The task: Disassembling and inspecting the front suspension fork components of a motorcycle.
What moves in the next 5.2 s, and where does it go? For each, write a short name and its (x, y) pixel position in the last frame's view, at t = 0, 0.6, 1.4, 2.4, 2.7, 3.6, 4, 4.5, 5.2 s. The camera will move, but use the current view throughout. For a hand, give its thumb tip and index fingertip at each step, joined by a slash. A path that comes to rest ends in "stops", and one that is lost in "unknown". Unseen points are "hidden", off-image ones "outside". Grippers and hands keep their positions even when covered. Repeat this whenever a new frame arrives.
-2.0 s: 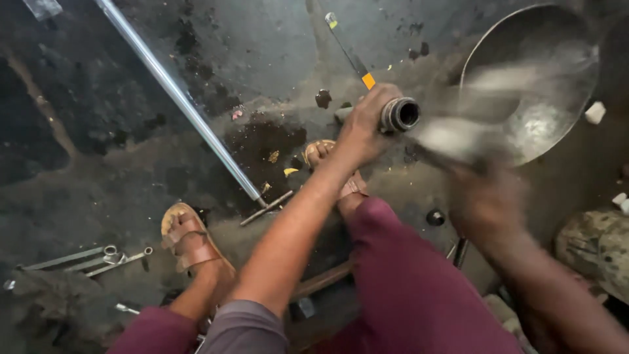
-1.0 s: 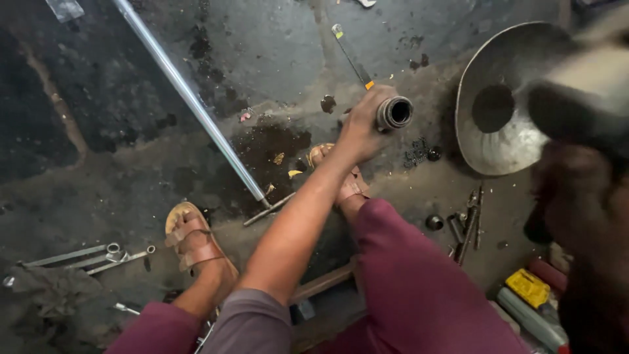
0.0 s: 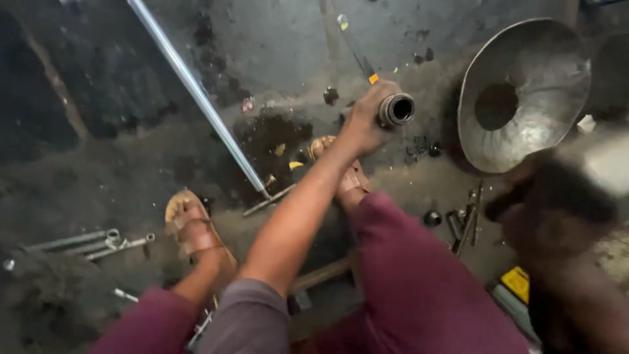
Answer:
silver fork outer tube: (386, 111) (386, 121) (387, 109) (370, 104) (280, 85) (308, 94) (394, 108) (388, 112) (368, 95)
black-handled hammer: (585, 182) (431, 139) (413, 196) (411, 192) (411, 192) (411, 192) (411, 192) (411, 192) (403, 199)
black oil seal ring: (401, 108) (396, 83) (396, 83) (396, 83) (396, 83) (351, 63) (417, 109) (399, 115) (358, 97)
left hand: (400, 131)/(399, 99) (398, 129)/(395, 102) (414, 124)/(400, 106) (395, 116)/(380, 108) (306, 88)/(292, 83) (336, 97)/(321, 82) (409, 116)/(407, 91) (405, 118)/(406, 92) (385, 108)/(383, 86)
right hand: (436, 167)/(464, 145) (430, 173)/(449, 160) (398, 213)/(415, 215) (408, 200)/(422, 194) (328, 54)/(339, 37) (360, 78)/(386, 45) (428, 122)/(456, 85) (411, 127)/(410, 90) (395, 223)/(419, 206)

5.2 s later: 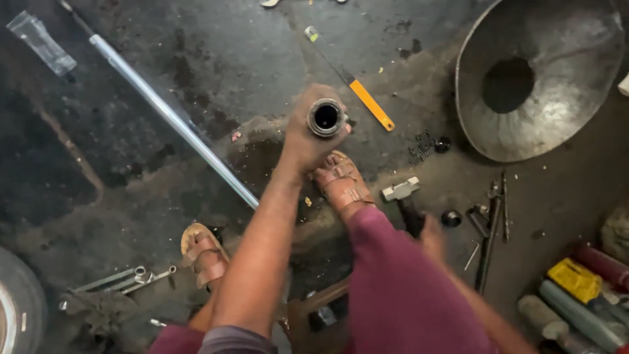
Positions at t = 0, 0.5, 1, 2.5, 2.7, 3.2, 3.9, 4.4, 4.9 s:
silver fork outer tube: (325, 120) (345, 126) (338, 110) (331, 104) (332, 108) (333, 116) (347, 128) (351, 139) (360, 170)
black-handled hammer: (406, 204) (457, 161) (466, 118) (480, 72) (359, 126) (364, 117) (397, 114) (440, 198) (413, 212)
black oil seal ring: (326, 116) (349, 128) (336, 108) (321, 105) hidden hidden hidden (344, 151) (459, 194)
left hand: (348, 129)/(338, 109) (362, 131)/(356, 110) (357, 116)/(346, 95) (349, 109)/(340, 90) (353, 107)/(346, 95) (361, 113)/(351, 87) (362, 119)/(357, 97) (368, 142)/(361, 124) (386, 189)/(392, 171)
right hand: (401, 230)/(425, 209) (446, 199)/(466, 180) (434, 176)/(460, 130) (399, 146)/(429, 104) (373, 157)/(402, 130) (373, 150)/(399, 128) (414, 164)/(439, 143) (429, 226)/(448, 219) (414, 197)/(416, 176)

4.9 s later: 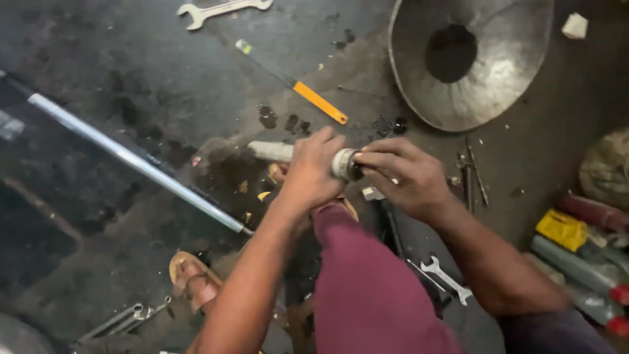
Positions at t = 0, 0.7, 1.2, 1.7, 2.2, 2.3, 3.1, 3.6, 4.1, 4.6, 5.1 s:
silver fork outer tube: (314, 158) (323, 178) (320, 184) (315, 181) (318, 184) (314, 181) (320, 183) (358, 177) (336, 167) (340, 162) (344, 160)
black oil seal ring: (356, 165) (485, 186) (506, 190) (529, 178) stops
short dark metal cylinder: (458, 191) (458, 191) (458, 191) (458, 191) (447, 178) (470, 182) (490, 190) stops
thin wire retaining clip: hidden (438, 212) (438, 212) (438, 212) hidden hidden hidden hidden (394, 206) stops
left hand: (345, 172)/(345, 153) (336, 189)/(340, 168) (333, 191)/(333, 171) (335, 188)/(331, 167) (336, 189)/(333, 168) (335, 184)/(331, 165) (340, 186)/(334, 170) (373, 180)/(369, 160) (371, 177)/(364, 155) (381, 178)/(370, 155) (382, 171)/(372, 151)
right hand: (369, 175)/(364, 153) (398, 198)/(403, 187) (491, 193)/(497, 191) (455, 191)/(458, 190) (441, 188)/(452, 179) (458, 192)/(470, 187) (438, 201)/(443, 198) (437, 188)/(433, 183) (399, 198)/(378, 171) (402, 199)/(381, 173) (399, 200)/(386, 170)

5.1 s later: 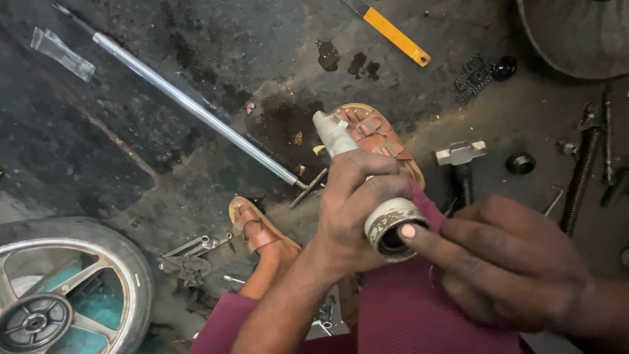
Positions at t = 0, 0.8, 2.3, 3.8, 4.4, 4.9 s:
silver fork outer tube: (369, 192) (370, 182) (383, 186) (373, 197) (370, 210) (366, 221)
thin wire retaining clip: (432, 275) hidden (393, 165) (379, 177) hidden hidden
left hand: (423, 211)/(408, 188) (419, 195)/(397, 176) (406, 223)/(386, 156) (394, 232)/(391, 175) (410, 243)/(393, 178) (289, 192)/(390, 195)
right hand: (437, 260)/(417, 228) (481, 184)/(478, 170) (419, 215)/(405, 164) (406, 229)/(393, 215) (411, 239)/(407, 190) (375, 250)/(374, 200)

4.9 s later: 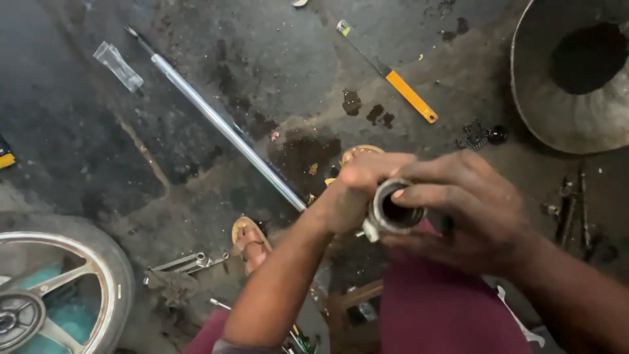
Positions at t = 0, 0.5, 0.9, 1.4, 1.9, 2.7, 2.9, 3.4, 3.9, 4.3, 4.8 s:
silver fork outer tube: (393, 206) (386, 203) (385, 212) (383, 193) (384, 187) (380, 216) (373, 239) (349, 220) (355, 225) (345, 243) (347, 251)
left hand: (357, 164)/(406, 196) (351, 163)/(376, 199) (342, 151)/(389, 199) (344, 206)/(390, 169) (351, 202)/(377, 177) (343, 190)/(405, 204) (353, 192)/(397, 190) (308, 198)/(365, 220) (312, 192)/(390, 187) (332, 201)/(381, 196) (362, 225)/(376, 206)
right hand: (393, 237)/(402, 189) (383, 239)/(383, 189) (383, 247)/(385, 194) (374, 235)/(390, 172) (372, 226)/(383, 167) (370, 252)/(358, 207) (378, 273)/(364, 222) (355, 256)/(359, 206) (353, 264)/(346, 211) (360, 275)/(339, 228) (352, 290)/(321, 267)

